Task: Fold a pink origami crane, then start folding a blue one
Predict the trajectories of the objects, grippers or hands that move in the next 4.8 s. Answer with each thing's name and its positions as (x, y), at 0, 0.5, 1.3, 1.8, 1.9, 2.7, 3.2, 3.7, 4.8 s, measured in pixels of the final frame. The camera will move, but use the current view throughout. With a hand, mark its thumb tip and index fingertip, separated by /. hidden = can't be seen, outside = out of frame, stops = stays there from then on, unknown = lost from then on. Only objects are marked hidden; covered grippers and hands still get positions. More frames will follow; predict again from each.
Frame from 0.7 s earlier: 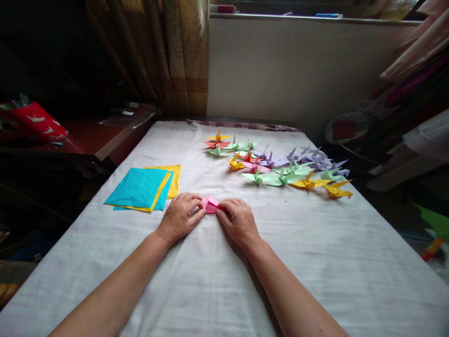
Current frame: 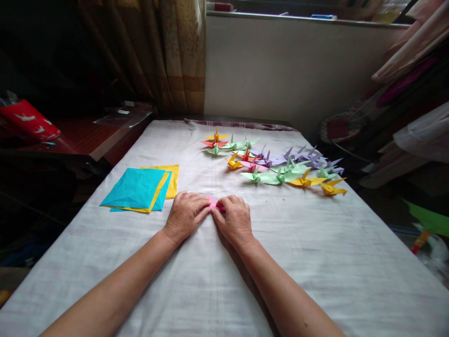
pink origami paper: (213, 204) (213, 205) (214, 225) (217, 223) (217, 222) (218, 215) (218, 217) (217, 218) (221, 221)
left hand: (210, 208)/(212, 205) (205, 205)/(209, 202) (206, 230)/(210, 228) (214, 233)/(212, 233) (213, 232)/(211, 233) (213, 221)/(211, 221) (208, 219)/(210, 219) (208, 220)/(213, 217) (210, 226)/(216, 219)
right hand: (214, 207)/(217, 209) (225, 208)/(222, 209) (215, 235)/(213, 232) (218, 235)/(216, 233) (219, 233)/(218, 233) (220, 225)/(219, 222) (225, 226)/(222, 224) (226, 228)/(224, 226) (226, 223)/(225, 215)

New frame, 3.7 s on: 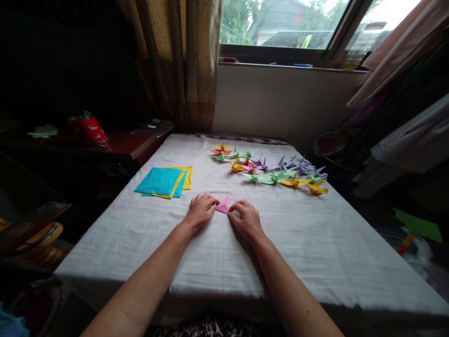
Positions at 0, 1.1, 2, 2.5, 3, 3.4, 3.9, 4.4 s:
left hand: (215, 206)/(220, 205) (218, 208)/(222, 204) (227, 219)/(227, 201) (221, 209)/(222, 201) (222, 210)/(222, 201) (217, 206)/(218, 197) (222, 210)/(221, 195) (217, 202)/(212, 186)
right hand: (230, 213)/(228, 212) (230, 206)/(230, 201) (229, 203)/(226, 205) (230, 202)/(228, 204) (228, 209)/(227, 202) (232, 207)/(233, 203) (235, 203)/(236, 202) (232, 204)/(230, 198)

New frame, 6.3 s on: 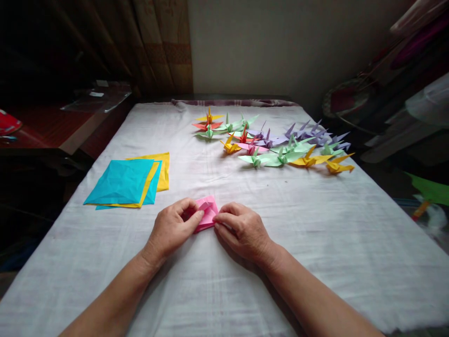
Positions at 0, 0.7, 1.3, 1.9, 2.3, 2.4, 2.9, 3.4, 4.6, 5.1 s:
pink origami paper: (206, 213) (201, 210) (198, 211) (197, 213) (196, 216) (196, 215) (194, 214) (196, 214) (194, 214) (196, 218)
left hand: (202, 212)/(200, 215) (189, 201)/(186, 199) (193, 200)/(189, 202) (189, 197)/(184, 203) (188, 191)/(187, 199) (190, 193)/(187, 199) (183, 197)/(188, 199) (188, 211)/(190, 201) (182, 197)/(180, 199) (188, 204)/(196, 195)
right hand: (218, 223)/(212, 221) (208, 198)/(206, 189) (200, 199)/(205, 200) (204, 199)/(202, 204) (200, 207)/(199, 209) (200, 208)/(199, 208) (200, 207)/(198, 207) (196, 213)/(198, 206) (196, 219)/(199, 208) (195, 217)/(199, 206)

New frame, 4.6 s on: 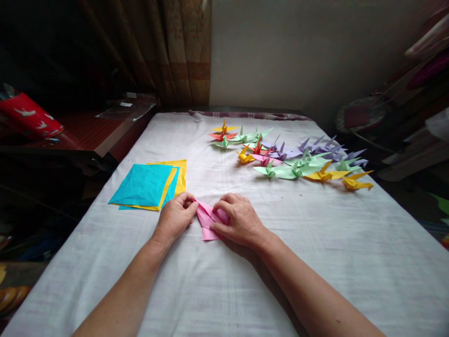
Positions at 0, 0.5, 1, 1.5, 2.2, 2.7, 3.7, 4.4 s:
pink origami paper: (209, 220) (212, 224) (212, 225) (216, 223) (218, 223) (220, 226) (218, 220) (218, 217)
left hand: (199, 202)/(196, 205) (205, 210)/(212, 202) (206, 215)/(212, 201) (209, 220)/(212, 200) (210, 227)/(215, 212) (213, 235)/(215, 227) (219, 235)/(225, 219) (223, 208)/(218, 209)
right hand: (211, 226)/(214, 215) (210, 224)/(214, 213) (212, 246)/(208, 216) (232, 269)/(218, 236) (235, 253)/(224, 239) (237, 243)/(228, 236) (227, 211)/(223, 212) (230, 207)/(227, 200)

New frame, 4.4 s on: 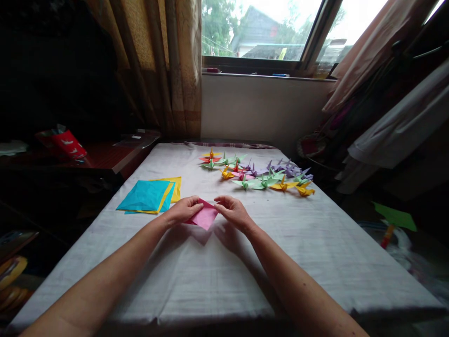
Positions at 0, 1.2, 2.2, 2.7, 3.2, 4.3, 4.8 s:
pink origami paper: (205, 215) (216, 215) (214, 214) (211, 212) (209, 214) (211, 216) (207, 214)
left hand: (208, 206)/(205, 210) (216, 222)/(214, 228) (205, 208)/(204, 209) (207, 202)/(205, 207) (206, 202)/(202, 209) (211, 204)/(208, 209) (206, 213)/(208, 210)
right hand: (214, 206)/(212, 203) (228, 212)/(224, 214) (220, 212)/(219, 206) (217, 208)/(218, 210) (215, 208)/(215, 212) (214, 212)/(214, 215) (208, 211)/(215, 214)

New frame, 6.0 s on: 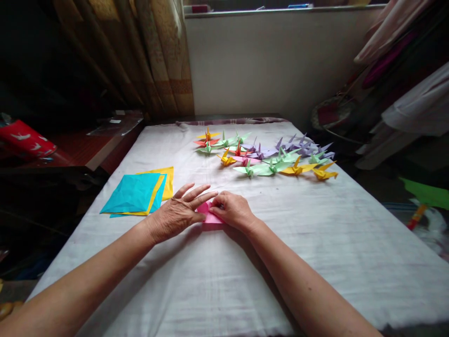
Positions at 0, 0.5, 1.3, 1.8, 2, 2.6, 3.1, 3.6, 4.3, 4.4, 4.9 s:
left hand: (200, 216)/(202, 224) (199, 210)/(198, 189) (209, 217)/(209, 205) (210, 216)/(208, 205) (207, 214)/(207, 204) (199, 211)/(203, 206) (202, 210)/(204, 203) (201, 207)/(207, 202) (204, 214)/(205, 200) (205, 214)/(208, 202) (212, 217)/(214, 202)
right hand: (211, 208)/(212, 209) (212, 208)/(212, 208) (215, 205)/(208, 196) (209, 200)/(212, 207) (211, 196)/(212, 203) (208, 205)/(203, 197) (207, 200)/(205, 202) (215, 199)/(210, 200) (210, 194)/(209, 194) (211, 195)/(210, 196) (215, 210)/(210, 208)

